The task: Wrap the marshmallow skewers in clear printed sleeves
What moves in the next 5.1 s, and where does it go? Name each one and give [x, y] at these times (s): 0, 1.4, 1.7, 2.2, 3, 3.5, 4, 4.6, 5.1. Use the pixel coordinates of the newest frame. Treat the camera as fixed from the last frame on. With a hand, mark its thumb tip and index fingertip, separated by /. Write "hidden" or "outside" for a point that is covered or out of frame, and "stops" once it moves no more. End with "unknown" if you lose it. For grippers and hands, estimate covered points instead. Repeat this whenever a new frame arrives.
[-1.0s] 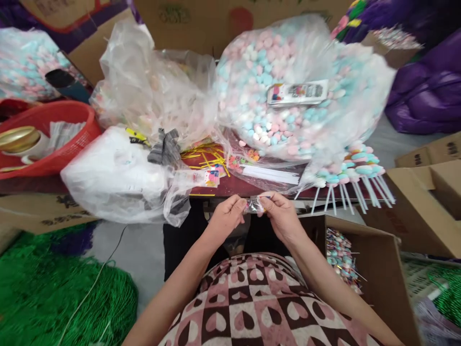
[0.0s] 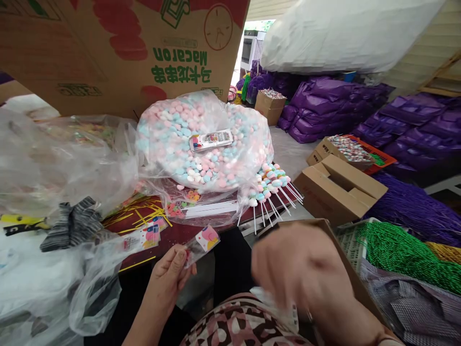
clear printed sleeve: [199, 246] [178, 260] [190, 256] [198, 261] [172, 258] [173, 258] [182, 261] [182, 264] [139, 245]
pastel marshmallow skewer: hidden [225, 244] [222, 212] [184, 224] [221, 220] [223, 243] [223, 248] [213, 253] [191, 242]
left hand: [186, 247]/[187, 262] [157, 259]/[171, 280] [169, 260]/[176, 275] [186, 258]/[191, 275] [149, 261]/[158, 283] [148, 256]/[158, 287] [161, 263]/[168, 276] [167, 260]/[172, 263] [83, 270]/[154, 226]

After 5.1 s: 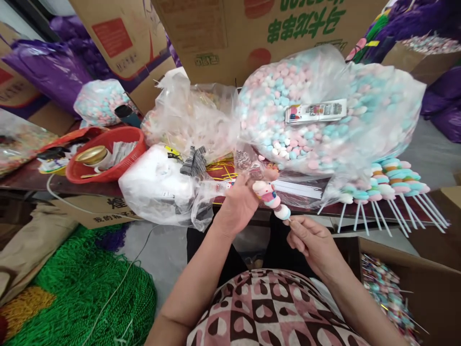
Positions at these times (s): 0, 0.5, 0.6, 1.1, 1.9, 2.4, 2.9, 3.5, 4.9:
clear printed sleeve: [256, 181] [253, 181] [251, 181] [255, 176] [233, 182] [231, 189] stops
pastel marshmallow skewer: [273, 200] [268, 199] [266, 200] [266, 192] [252, 200] [249, 205] stops
left hand: [232, 179]/[260, 172] [258, 179]/[264, 187] [262, 182]/[267, 189] [266, 188]/[268, 183] [250, 181]/[256, 190] [233, 180]/[241, 175] [237, 178]/[243, 191] [245, 184]/[252, 197] [242, 184]/[247, 190]
right hand: [291, 219]/[286, 223] [284, 216]/[278, 220] [282, 215]/[275, 222] [278, 217]/[271, 215] [275, 223]/[271, 230] [274, 224]/[270, 232] [276, 227]/[270, 226] [267, 229]/[262, 233] [271, 222]/[269, 219]

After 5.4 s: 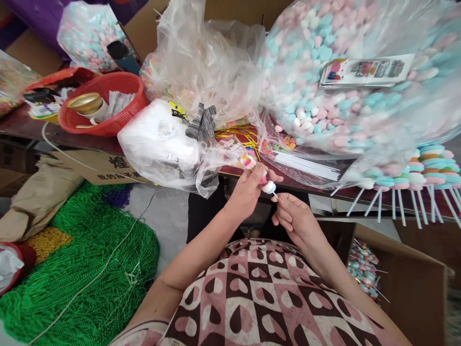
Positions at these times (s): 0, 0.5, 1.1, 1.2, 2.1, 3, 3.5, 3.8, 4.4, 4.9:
clear printed sleeve: [246, 160] [247, 157] [261, 142] [260, 142] [258, 146] [245, 158] [245, 149] [250, 150] [262, 148] [270, 150]
pastel marshmallow skewer: [261, 179] [262, 179] [270, 161] [270, 161] [268, 163] [256, 174] [254, 162] [258, 164] [265, 158] [268, 162]
left hand: [266, 165]/[269, 170] [257, 148]/[261, 158] [273, 173]/[261, 165] [273, 171]/[262, 167] [260, 174]/[263, 178] [263, 155]/[266, 161] [271, 163]/[272, 166] [255, 156]/[264, 153] [266, 167]/[270, 163] [275, 176]/[271, 178]
right hand: [279, 195]/[274, 201] [278, 198]/[274, 199] [283, 188]/[279, 187] [282, 188]/[278, 187] [281, 189]/[277, 187] [272, 191]/[265, 196] [270, 195]/[263, 193] [274, 195]/[266, 194] [273, 192]/[266, 197] [284, 180]/[278, 176]

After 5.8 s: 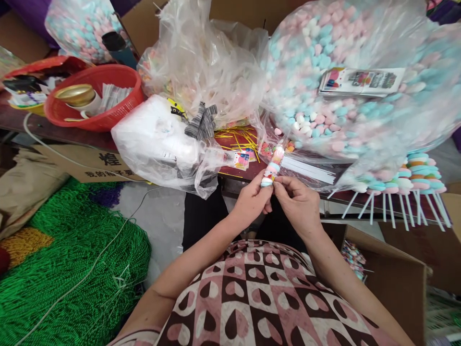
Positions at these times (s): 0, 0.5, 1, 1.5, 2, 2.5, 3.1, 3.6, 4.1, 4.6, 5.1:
clear printed sleeve: [274, 163] [275, 166] [277, 165] [278, 168] [275, 167] [276, 169] [281, 177] [281, 174] [287, 176] [275, 172] [273, 172]
pastel marshmallow skewer: [272, 170] [273, 173] [274, 174] [275, 174] [272, 174] [273, 175] [278, 180] [277, 178] [283, 180] [274, 175] [271, 175]
left hand: [273, 186]/[274, 171] [273, 184]/[276, 184] [270, 181]/[275, 188] [272, 185]/[270, 186] [273, 184]/[269, 181] [273, 187]/[269, 184] [271, 191]/[271, 184] [273, 188]/[275, 192] [278, 190]/[277, 186] stops
right hand: [275, 182]/[272, 179] [276, 186]/[272, 184] [277, 190]/[273, 187] [277, 192]/[271, 193] [277, 189]/[271, 186] [277, 188]/[273, 183] [276, 191]/[278, 192] [277, 191]/[278, 192] [281, 195]/[281, 195] [277, 188]/[273, 184] [277, 188]/[272, 185]

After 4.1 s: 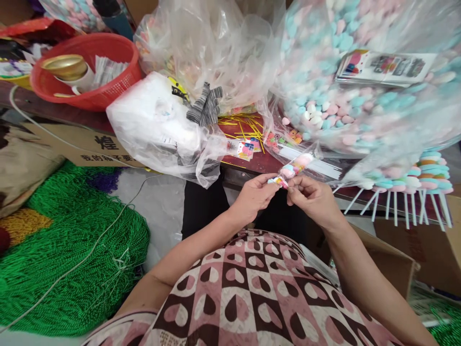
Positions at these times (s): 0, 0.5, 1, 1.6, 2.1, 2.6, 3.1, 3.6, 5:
clear printed sleeve: [293, 168] [280, 163] [278, 164] [280, 165] [280, 159] [273, 131] [247, 141] [269, 137] [288, 160]
pastel marshmallow skewer: [288, 172] [279, 166] [276, 167] [278, 168] [278, 162] [271, 143] [252, 152] [270, 146] [284, 163]
left hand: [283, 182]/[281, 178] [277, 181]/[281, 177] [275, 183]/[282, 176] [274, 179]/[277, 169] [275, 167]/[273, 164] [270, 159]/[268, 153] [262, 131]/[257, 140] [273, 155]/[276, 156] [279, 173]/[279, 177]
right hand: [285, 187]/[285, 187] [281, 180]/[278, 176] [281, 180]/[275, 177] [282, 180]/[277, 181] [281, 176]/[277, 177] [261, 186]/[254, 185] [273, 192]/[264, 190] [274, 187]/[264, 180] [279, 179]/[277, 182]

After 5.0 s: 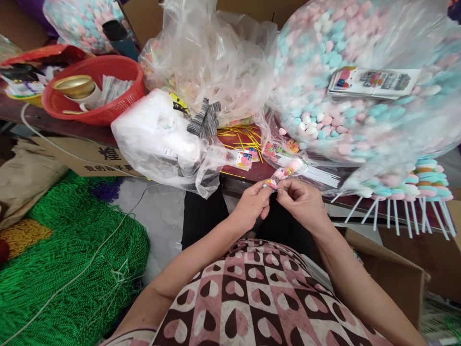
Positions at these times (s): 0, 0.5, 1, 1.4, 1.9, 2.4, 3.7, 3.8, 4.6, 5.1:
clear printed sleeve: [286, 171] [277, 171] [275, 171] [276, 172] [273, 165] [271, 152] [263, 154] [264, 153] [277, 169] [275, 171]
pastel marshmallow skewer: [282, 174] [274, 175] [273, 174] [274, 175] [271, 170] [270, 161] [265, 159] [266, 158] [275, 174] [273, 175]
left hand: [278, 184]/[277, 187] [276, 186]/[274, 189] [275, 186]/[278, 178] [274, 187]/[275, 177] [270, 181]/[266, 188] [272, 178]/[268, 178] [265, 177]/[263, 181] [267, 179]/[264, 183] [275, 179]/[270, 174] [273, 184]/[270, 178]
right hand: [278, 189]/[276, 192] [282, 186]/[278, 183] [280, 186]/[274, 184] [278, 189]/[274, 190] [276, 188]/[273, 186] [264, 199]/[261, 196] [269, 194]/[264, 191] [270, 193]/[265, 188] [281, 179]/[275, 176] [276, 185]/[271, 181]

